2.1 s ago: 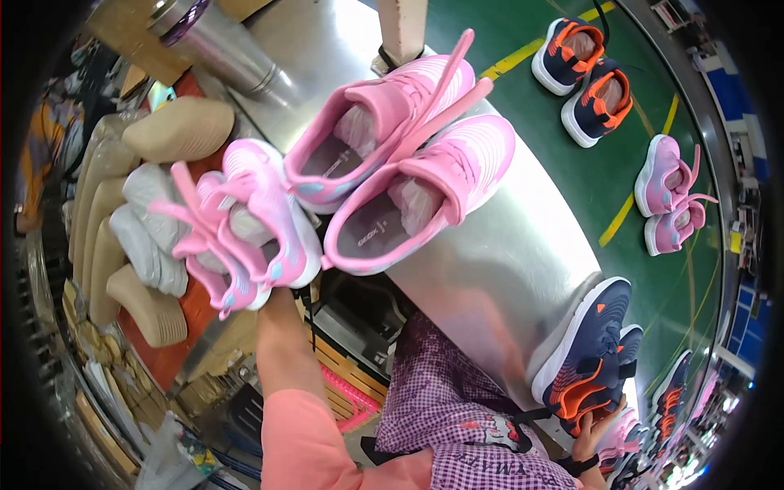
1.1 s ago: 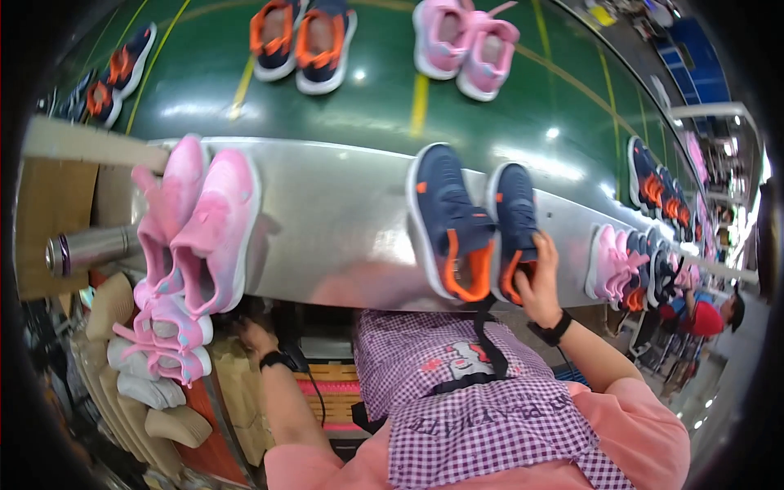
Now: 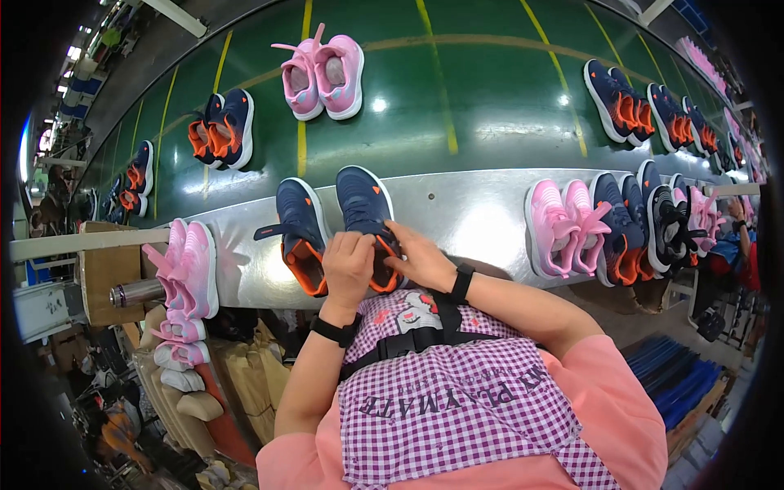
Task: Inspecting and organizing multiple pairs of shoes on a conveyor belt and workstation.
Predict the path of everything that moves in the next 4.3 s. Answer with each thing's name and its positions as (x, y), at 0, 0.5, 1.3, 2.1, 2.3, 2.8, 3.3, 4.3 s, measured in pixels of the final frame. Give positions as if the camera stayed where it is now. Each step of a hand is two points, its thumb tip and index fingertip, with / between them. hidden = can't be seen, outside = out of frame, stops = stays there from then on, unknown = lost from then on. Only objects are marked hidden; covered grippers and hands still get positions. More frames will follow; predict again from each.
navy and orange sneaker: (304, 235) (304, 235) (303, 239) (320, 256) (324, 252) (324, 253) (303, 271) (333, 257)
navy and orange sneaker: (368, 220) (370, 218) (411, 205) (377, 228) stops
left hand: (366, 248)/(369, 236) (377, 239)/(380, 218) (309, 255)/(279, 243) (345, 263)/(334, 246) (342, 269)/(341, 257) (365, 271)/(362, 264) (349, 306)/(345, 292) (322, 254)/(327, 257)
right hand: (389, 261)/(391, 221) (407, 251)/(403, 223) (451, 215)/(447, 194) (360, 258)/(355, 242) (371, 242)/(374, 245) (380, 267)/(369, 250) (378, 259)/(373, 246) (360, 290)/(376, 286)

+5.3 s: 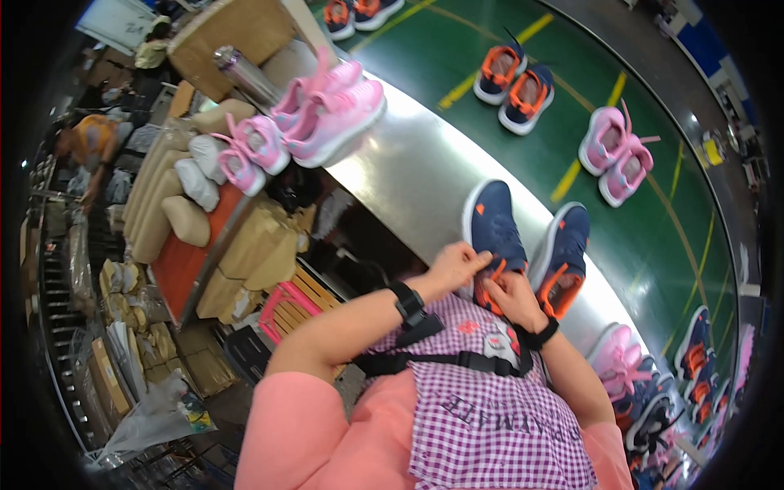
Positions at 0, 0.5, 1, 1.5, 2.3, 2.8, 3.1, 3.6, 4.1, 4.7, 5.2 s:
navy and orange sneaker: (494, 235) (493, 236) (491, 233) (493, 235) (492, 234) (489, 237) (491, 231) (476, 225) (480, 225) (483, 224) (512, 237)
navy and orange sneaker: (561, 261) (561, 261) (561, 261) (561, 261) (561, 261) (561, 261) (561, 261) (561, 261) (561, 261) (559, 242) (558, 255)
left hand: (491, 255)/(476, 267) (491, 255)/(479, 263) (488, 253)/(469, 261) (486, 251)/(471, 261) (485, 255)/(468, 259) (478, 253)/(466, 252) outside (476, 260)/(465, 236) (477, 250)/(467, 226) (477, 256)/(473, 227) (509, 264)/(514, 235)
right hand: (485, 282)/(494, 293) (490, 279)/(499, 289) (488, 278)/(498, 291) (487, 279)/(497, 289) (484, 281)/(492, 287) (483, 280)/(493, 287) (486, 271)/(496, 278) (460, 271)/(471, 272) (464, 267)/(471, 266) (526, 287)/(524, 261) (495, 312)/(512, 291)

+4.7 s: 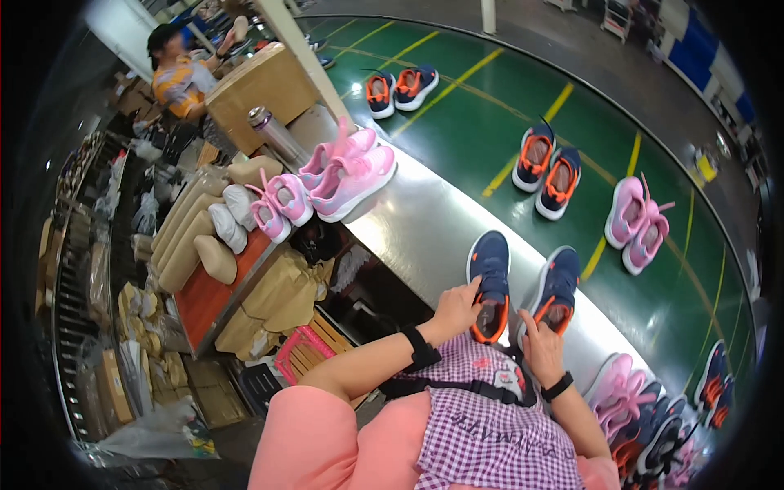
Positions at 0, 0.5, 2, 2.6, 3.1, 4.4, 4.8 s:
navy and orange sneaker: (489, 284) (519, 296) (688, 326) stops
navy and orange sneaker: (554, 294) (554, 305) (695, 351) stops
pink strap sneaker: (626, 212) (626, 212) (626, 212) (637, 274) (599, 279) (530, 282) (530, 282)
pink strap sneaker: (646, 240) (646, 240) (675, 253) (639, 311) (620, 306) (572, 302) (572, 313)
navy and orange sneaker: (534, 157) (534, 157) (534, 157) (534, 157) (554, 182) (441, 200) (441, 200)
navy and orange sneaker: (559, 183) (559, 183) (559, 183) (559, 183) (595, 201) (465, 238) (465, 238)
left hand: (483, 312)/(480, 287) (512, 317)/(515, 292) (484, 334)/(490, 297) (550, 257)/(556, 221) (560, 255)/(559, 231) (537, 348)/(556, 343) (552, 318)/(559, 308)
right hand: (528, 338)/(525, 314) (501, 363)/(516, 343) (652, 280)/(664, 265) (577, 343)/(590, 337) (547, 360)/(567, 352) (552, 324)/(573, 306) (544, 338)/(563, 324)

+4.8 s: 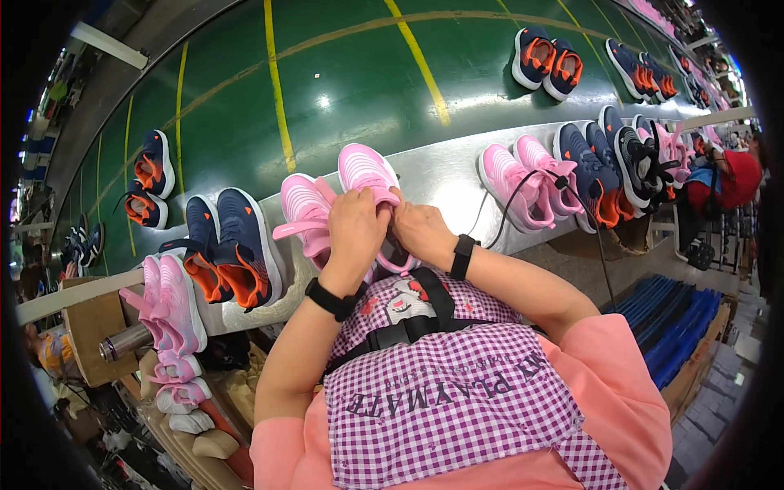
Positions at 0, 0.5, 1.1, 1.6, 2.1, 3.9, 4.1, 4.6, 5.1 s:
pink strap sneaker: (307, 218) (307, 218) (307, 218) (307, 218) (307, 218) (326, 234) (322, 232) (319, 226) (315, 232)
pink strap sneaker: (372, 196) (370, 203) (371, 204) (375, 203) (379, 203) (405, 177) stops
left hand: (375, 208)/(371, 194) (380, 238)/(383, 218) (388, 240)/(393, 213) (386, 237)/(389, 215) (384, 234)/(387, 217) (338, 263)/(309, 241) (330, 250)/(308, 229) (342, 244)/(338, 223) (338, 260)/(332, 241)
right hand: (398, 221)/(397, 191) (405, 227)/(397, 195) (399, 194)/(393, 181) (348, 171)/(356, 177) (402, 191)/(396, 190) (391, 218)/(380, 185) (356, 238)/(343, 210) (363, 240)/(349, 216) (359, 233)/(355, 220)

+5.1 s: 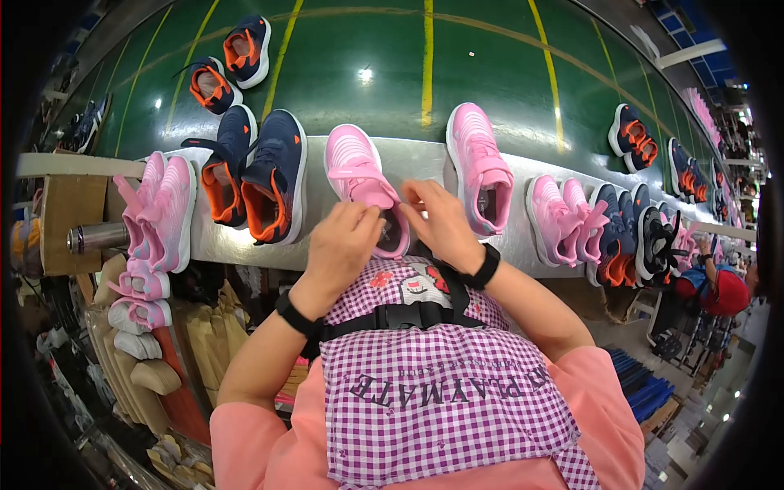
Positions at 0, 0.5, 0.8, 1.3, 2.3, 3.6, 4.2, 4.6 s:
pink strap sneaker: (365, 186) (368, 186) (382, 182) (386, 180) (453, 166) (550, 84) stops
pink strap sneaker: (479, 169) (479, 169) (479, 169) (479, 169) (498, 145) (578, 98) stops
navy and orange sneaker: (214, 86) (214, 86) (214, 86) (214, 86) (214, 86) (370, 145) (367, 180) (367, 180)
navy and orange sneaker: (247, 50) (247, 50) (247, 50) (247, 50) (247, 50) (453, 148) (439, 182) (441, 181)
left hand: (374, 224)/(376, 202) (363, 180)/(367, 183) (377, 185)/(374, 188) (386, 192)/(383, 199) (400, 184)/(391, 171) (408, 226)/(393, 211) (423, 219)/(441, 200) (420, 219)/(432, 202)
right hand: (407, 205)/(407, 190) (382, 239)/(393, 236) (391, 235)/(402, 235) (390, 229)/(406, 234) (473, 190)/(481, 190) (457, 157)/(443, 176) (441, 180)/(433, 202) (444, 154)/(442, 177)

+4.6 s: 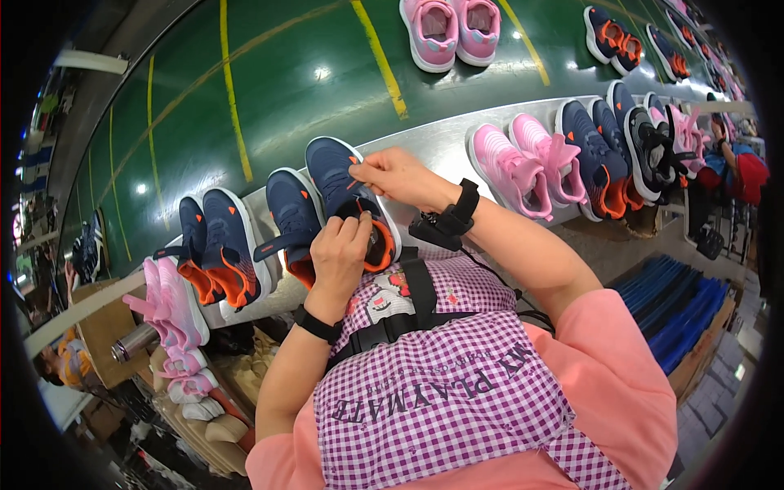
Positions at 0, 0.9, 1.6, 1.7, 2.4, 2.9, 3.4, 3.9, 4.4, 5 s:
navy and orange sneaker: (295, 223) (295, 223) (302, 238) (302, 238) (302, 226) (292, 231) (302, 221) (307, 218) (309, 215) (295, 218)
navy and orange sneaker: (350, 200) (345, 203) (390, 158) stops
left hand: (361, 234)/(365, 214) (355, 228)/(360, 216) (308, 260)/(284, 244) (313, 246)/(291, 225) (326, 253)/(331, 231) (265, 216)/(271, 213) (295, 220)/(300, 217) (309, 221)/(312, 225) (315, 226)/(317, 246) (368, 257)/(359, 220)
right hand: (352, 165)/(363, 186) (369, 207)/(392, 226) (423, 173)/(418, 149) (401, 174)/(395, 146) (346, 245)/(339, 217) (316, 275)/(326, 264) (331, 268)/(346, 257) (335, 265)/(352, 259) (332, 266)/(351, 257) (405, 199)/(402, 197)

